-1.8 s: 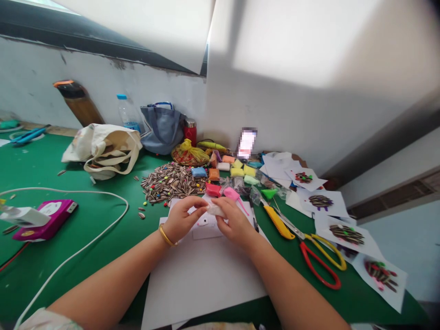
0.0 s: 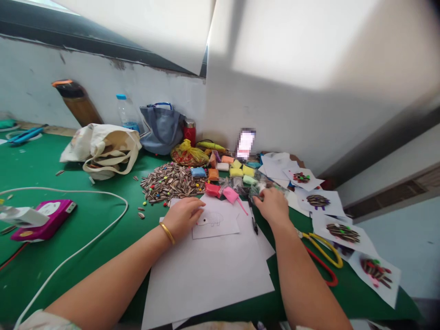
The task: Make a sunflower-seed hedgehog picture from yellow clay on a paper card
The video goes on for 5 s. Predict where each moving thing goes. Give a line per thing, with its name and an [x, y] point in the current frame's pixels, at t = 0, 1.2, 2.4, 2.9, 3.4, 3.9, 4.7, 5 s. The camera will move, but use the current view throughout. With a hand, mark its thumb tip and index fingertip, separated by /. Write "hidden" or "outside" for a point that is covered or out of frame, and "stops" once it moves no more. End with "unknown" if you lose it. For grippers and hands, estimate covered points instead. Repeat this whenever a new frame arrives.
left hand: [202, 210]/[207, 207] [209, 238]/[217, 214] [211, 236]/[220, 211] [211, 237]/[221, 212] [213, 236]/[223, 212] [219, 266]/[232, 247] [227, 300]/[241, 280] [236, 261]/[240, 258]
right hand: [255, 196]/[261, 198] [253, 199]/[255, 193] [254, 194]/[256, 184] [232, 201]/[233, 189] [235, 200]/[235, 188] [240, 193]/[239, 189] [272, 176]/[267, 174] [269, 181]/[270, 178]

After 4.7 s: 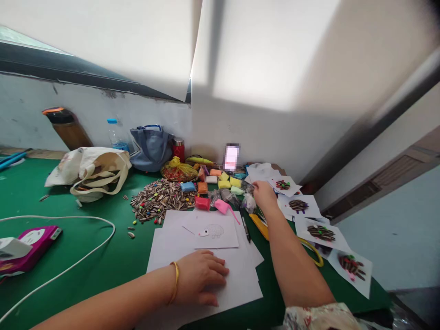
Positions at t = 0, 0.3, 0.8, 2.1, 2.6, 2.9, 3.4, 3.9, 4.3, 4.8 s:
yellow clay packet: [224, 184] [224, 184] [224, 184] [224, 184] [224, 184] [224, 184] [224, 184] [222, 183] [206, 214] [207, 217]
brown clay packet: [249, 188] [250, 190] [249, 183] [209, 225] [240, 217] [247, 220] stops
left hand: [218, 311]/[232, 290] [226, 272]/[230, 269] [225, 262]/[229, 262] [208, 222]/[205, 224] [215, 240]/[219, 237] [219, 271]/[228, 262] [218, 271]/[224, 267] [218, 276]/[226, 264] [203, 218]/[200, 220] [201, 215]/[198, 220]
right hand: [256, 186]/[252, 184] [255, 191]/[256, 188] [248, 186]/[247, 183] [208, 230]/[206, 226] [242, 218]/[236, 218] [253, 207]/[245, 203] [237, 189]/[236, 185] [228, 186]/[226, 180] [216, 215]/[210, 209] [210, 225]/[211, 211]

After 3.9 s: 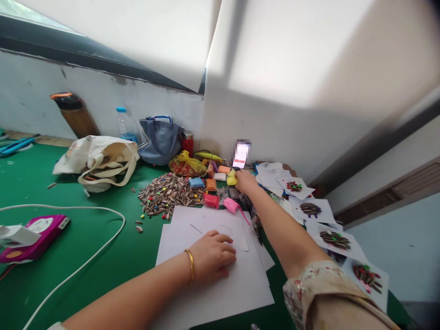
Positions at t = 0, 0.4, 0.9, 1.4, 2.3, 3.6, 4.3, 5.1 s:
yellow clay packet: [232, 181] [218, 212] [220, 215] [220, 211] [221, 212] [222, 211] [223, 225] [226, 223]
left hand: [229, 277]/[236, 265] [215, 217]/[211, 218] [214, 213]/[209, 218] [221, 227]/[214, 233] [218, 226]/[215, 235] [219, 225]/[216, 234] [215, 222]/[216, 231] [217, 220]/[214, 219]
right hand: [238, 183]/[236, 177] [227, 214]/[222, 207] [221, 224]/[223, 209] [211, 240]/[221, 232] [222, 228]/[225, 237] [222, 228]/[224, 233] [214, 250]/[215, 213] [217, 236]/[218, 216]

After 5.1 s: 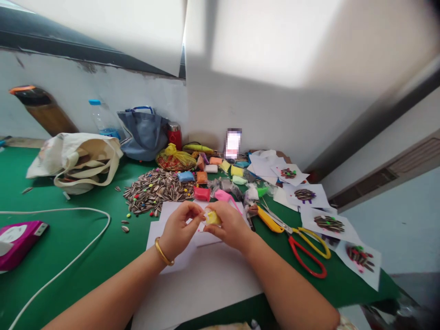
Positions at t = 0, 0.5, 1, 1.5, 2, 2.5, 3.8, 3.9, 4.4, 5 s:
right hand: [203, 232]/[205, 211] [209, 216]/[211, 221] [203, 225]/[206, 219] [201, 226]/[203, 211] [202, 225]/[205, 209] [204, 222]/[205, 222] [211, 219]/[207, 217] [210, 219]/[208, 221] [210, 216]/[204, 217] [210, 215]/[209, 217]

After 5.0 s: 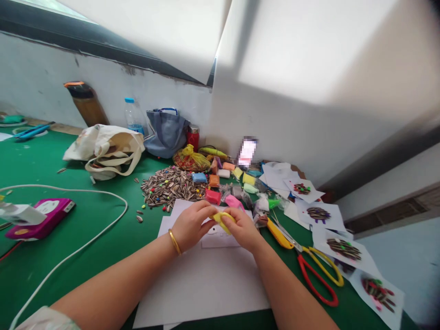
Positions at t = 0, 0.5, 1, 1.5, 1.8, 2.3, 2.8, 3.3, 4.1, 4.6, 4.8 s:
left hand: [217, 220]/[218, 215] [217, 219]/[215, 219] [211, 208]/[209, 212] [215, 217]/[214, 209] [211, 211]/[213, 209] [218, 222]/[218, 222] [212, 213]/[212, 209] [212, 212]/[213, 204] [217, 220]/[216, 214] [217, 218]/[215, 218] [207, 204]/[206, 199]
right hand: [222, 217]/[220, 218] [218, 221]/[219, 224] [216, 224]/[218, 214] [216, 225]/[214, 218] [215, 226]/[213, 218] [214, 225]/[214, 224] [217, 221]/[218, 218] [215, 223]/[216, 219] [213, 223]/[212, 219] [217, 222]/[215, 226] [223, 214]/[222, 222]

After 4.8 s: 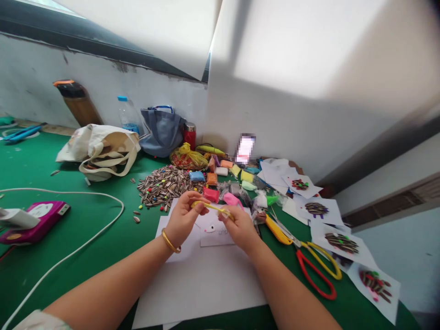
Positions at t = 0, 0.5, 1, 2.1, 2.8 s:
left hand: [204, 203]/[203, 198] [214, 215]/[211, 213] [214, 216]/[210, 212] [215, 217]/[214, 217] [217, 221]/[223, 211]
right hand: [221, 212]/[220, 220] [212, 222]/[212, 220] [210, 225]/[210, 219] [218, 216]/[217, 223] [216, 222]/[215, 214]

